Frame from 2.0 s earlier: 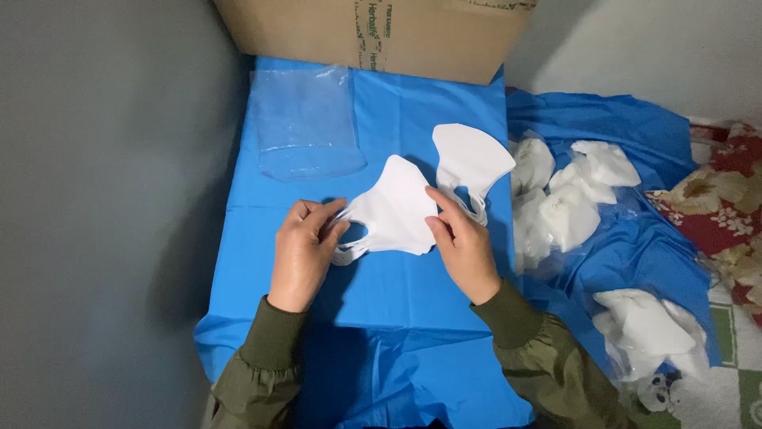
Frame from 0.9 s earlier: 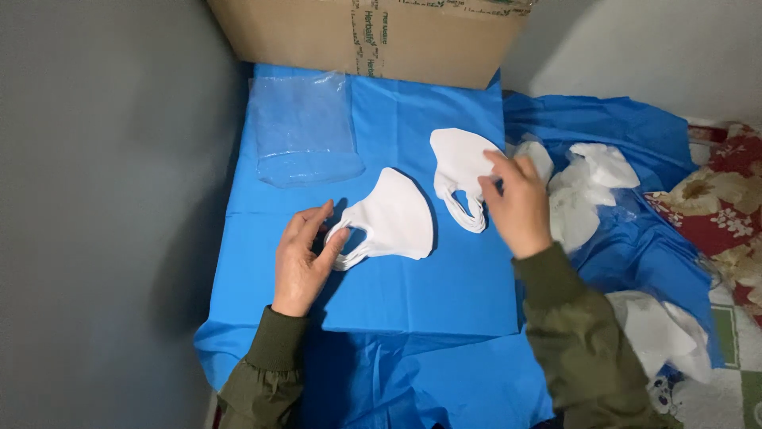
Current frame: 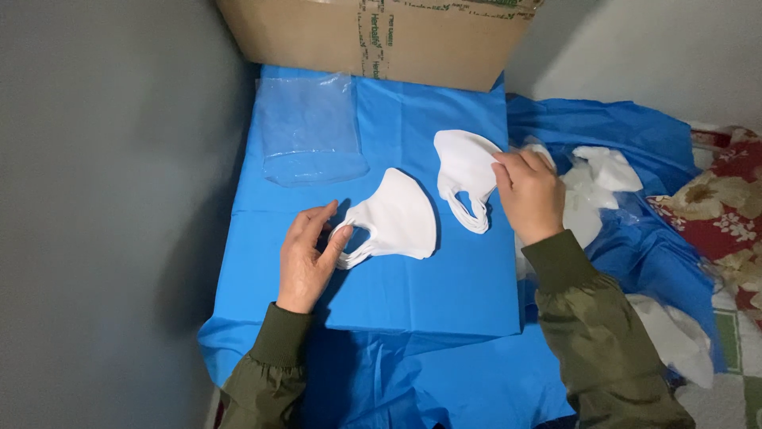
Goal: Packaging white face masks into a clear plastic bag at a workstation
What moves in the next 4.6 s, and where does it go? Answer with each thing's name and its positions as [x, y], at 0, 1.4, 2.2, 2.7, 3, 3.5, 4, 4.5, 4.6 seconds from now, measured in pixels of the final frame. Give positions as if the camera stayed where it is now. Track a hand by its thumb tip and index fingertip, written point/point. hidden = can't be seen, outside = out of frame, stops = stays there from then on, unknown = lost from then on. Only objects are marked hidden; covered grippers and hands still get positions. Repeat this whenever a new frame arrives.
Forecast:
white face mask: [469, 162] [394, 217] [396, 216] [396, 216] [396, 216] hidden hidden hidden hidden
white face mask: hidden [471, 163] [471, 163] [470, 160] [470, 162] [413, 207] [395, 213] stops
left hand: [349, 229]/[336, 203] [340, 231]/[350, 213] [349, 225]/[340, 202] [348, 223]/[339, 201] [348, 224]/[337, 201] [372, 230]/[360, 187] [351, 228]/[347, 204] [343, 234]/[349, 209] [346, 234]/[345, 207]
right hand: [494, 165]/[497, 157] [429, 230]/[416, 212] [486, 170]/[505, 132] [486, 171]/[500, 143] [496, 162]/[504, 155] [456, 223]/[453, 193] [433, 227]/[428, 197] [427, 231]/[412, 213] [430, 227]/[416, 210]

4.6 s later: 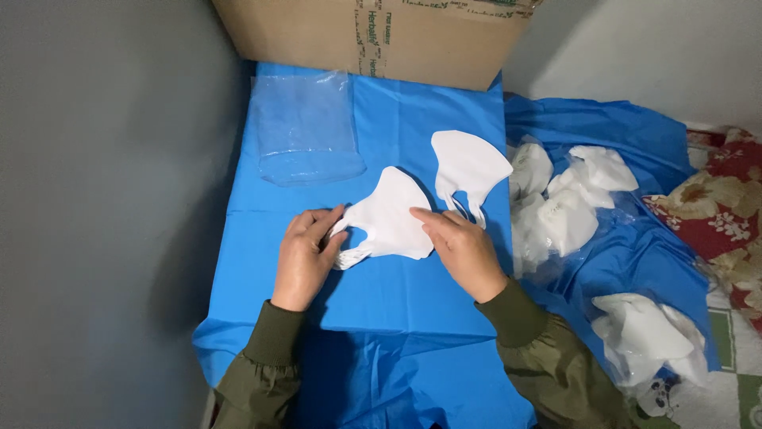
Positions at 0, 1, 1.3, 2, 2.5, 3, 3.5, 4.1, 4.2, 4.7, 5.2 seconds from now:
white face mask: [469, 163] [466, 159] [469, 163] [401, 207] [393, 213] stops
left hand: [343, 234]/[342, 207] [346, 225]/[333, 201] [345, 225]/[333, 202] [338, 208]/[339, 186] [342, 232]/[345, 205] [351, 229]/[343, 198] [343, 219]/[334, 196] stops
right hand: [428, 227]/[413, 210] [483, 172]/[495, 146] [499, 165]/[502, 160] [443, 222]/[447, 184] [428, 226]/[414, 207] [429, 227]/[413, 210] [480, 172]/[496, 132] [478, 172]/[494, 130] [479, 174]/[490, 132] [477, 172]/[498, 130] [481, 172]/[492, 143]

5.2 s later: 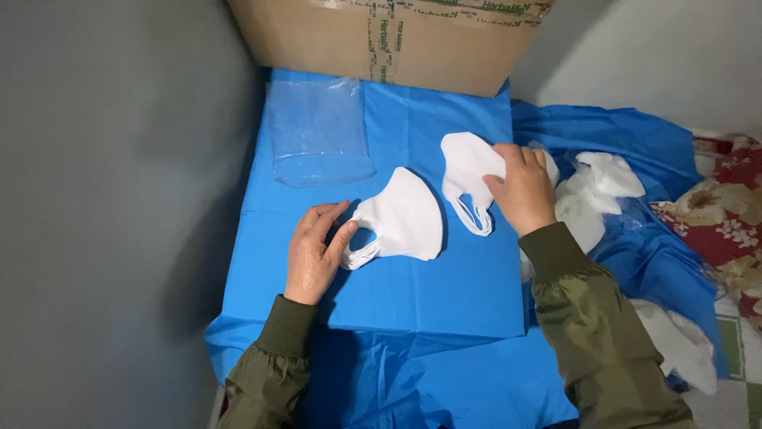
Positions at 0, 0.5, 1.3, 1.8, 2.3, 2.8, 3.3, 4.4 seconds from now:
white face mask: [474, 166] [433, 189] [401, 216] [402, 218] [402, 218] [402, 218] [402, 218] hidden
white face mask: hidden hidden [476, 169] [476, 169] [476, 169] [475, 167] [454, 186] [401, 216]
left hand: [354, 221]/[347, 202] [381, 233]/[342, 167] [349, 234]/[352, 204] [358, 230]/[347, 201] [351, 222]/[341, 199] [354, 223]/[343, 200] [355, 223]/[342, 190] [352, 229]/[369, 210]
right hand: [488, 178]/[499, 150] [479, 194]/[481, 173] [433, 227]/[419, 206] [451, 214]/[440, 199] [488, 177]/[510, 138] [489, 177]/[504, 149] [487, 193]/[491, 182] [434, 229]/[422, 212]

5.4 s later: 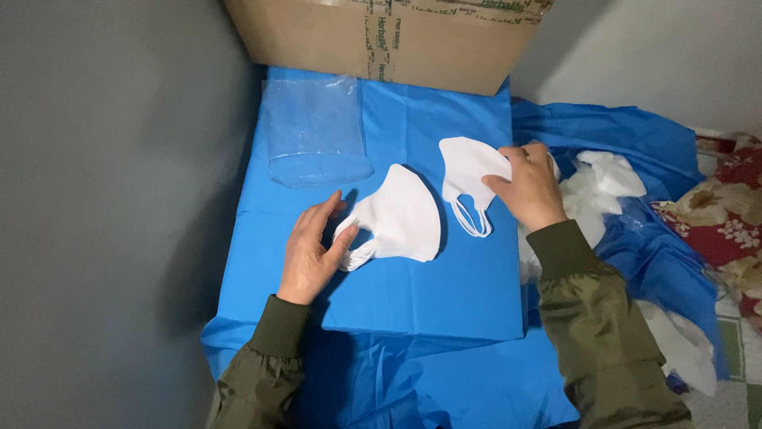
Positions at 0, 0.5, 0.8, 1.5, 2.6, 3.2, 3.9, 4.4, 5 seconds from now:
white face mask: [474, 168] [482, 164] [430, 195] [398, 214] [398, 217] [398, 217] hidden hidden hidden
white face mask: hidden hidden hidden [475, 174] [470, 170] [461, 192] [399, 212] [399, 214] hidden
left hand: [357, 228]/[341, 193] [357, 229]/[339, 193] [395, 239]/[361, 176] [353, 231]/[362, 194] [354, 227]/[342, 193] [399, 241]/[369, 179] [352, 225]/[352, 200] [399, 198]/[361, 180] [405, 217]/[370, 200]
right hand: [487, 179]/[504, 150] [515, 166]/[520, 159] [477, 210]/[482, 181] [433, 227]/[424, 200] [482, 175]/[499, 143] [507, 199]/[502, 179] [434, 216]/[433, 190] [426, 227]/[441, 197] [421, 232]/[438, 198]

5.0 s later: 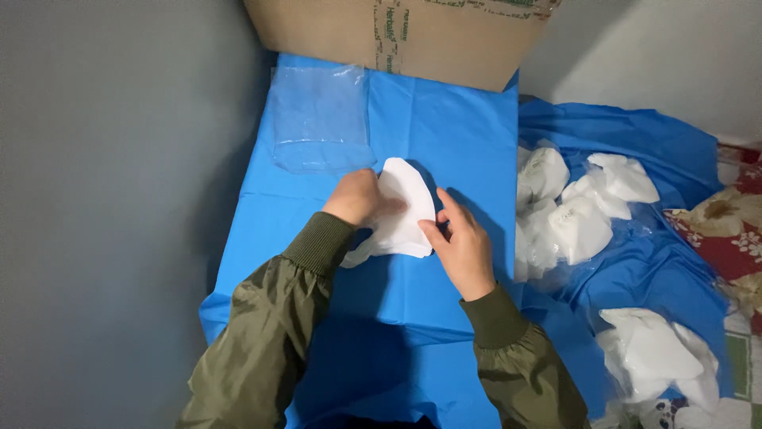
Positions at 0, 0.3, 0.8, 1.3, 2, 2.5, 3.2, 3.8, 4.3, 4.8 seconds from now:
clear plastic bag: [320, 119] [320, 119] [320, 119] [320, 119] [320, 119] [320, 119] [337, 143] [375, 169] [373, 175] [372, 180]
stack of white face masks: [396, 213] [397, 216] [398, 249] [400, 254] [403, 256] [396, 260] [386, 265] [380, 247] [381, 242] [377, 238]
left hand: [406, 210]/[373, 192] [407, 211]/[382, 186] [407, 277]/[392, 230] [407, 283]/[394, 238] [392, 291]/[381, 242] [364, 297]/[349, 252] [321, 161]/[320, 164] [358, 197]/[359, 191] [365, 214]/[335, 193] [371, 226]/[359, 211]
right hand: [421, 225]/[440, 192] [423, 230]/[440, 196] [422, 273]/[434, 221] [416, 280]/[433, 223] [420, 278]/[436, 222] [426, 270]/[442, 219] [407, 275]/[412, 217] [397, 247]/[383, 225] [404, 242]/[395, 223] [414, 272]/[384, 219]

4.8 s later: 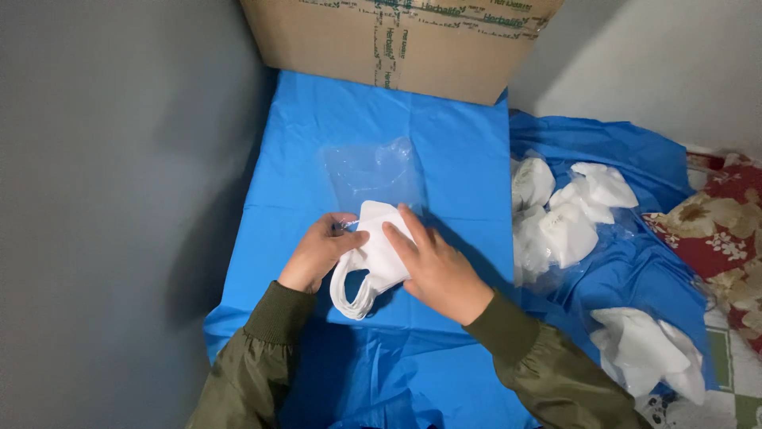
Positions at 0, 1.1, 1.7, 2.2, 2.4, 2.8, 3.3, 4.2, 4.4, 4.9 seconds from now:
clear plastic bag: [373, 191] [364, 184] [354, 180] [353, 179] [346, 179] [348, 181] [350, 179] [361, 188] [375, 198] [376, 199]
stack of white face masks: [380, 247] [379, 203] [364, 181] [358, 168] [350, 171] [351, 173] [353, 172] [362, 182] [376, 194] [379, 194]
left hand: [373, 235]/[359, 221] [342, 233]/[323, 196] [352, 232]/[343, 188] [346, 242]/[342, 189] [328, 240]/[319, 191] [348, 228]/[357, 199] [361, 236]/[325, 205] [335, 228]/[333, 210] [343, 230]/[343, 224] [349, 235]/[346, 237]
right hand: [416, 279]/[387, 228] [381, 210]/[356, 190] [368, 196]/[339, 175] [359, 187]/[333, 153] [371, 200]/[347, 173] [378, 219]/[361, 188] [374, 228]/[363, 189] [355, 285]/[361, 253] [371, 301]/[371, 272] [419, 266]/[403, 246]

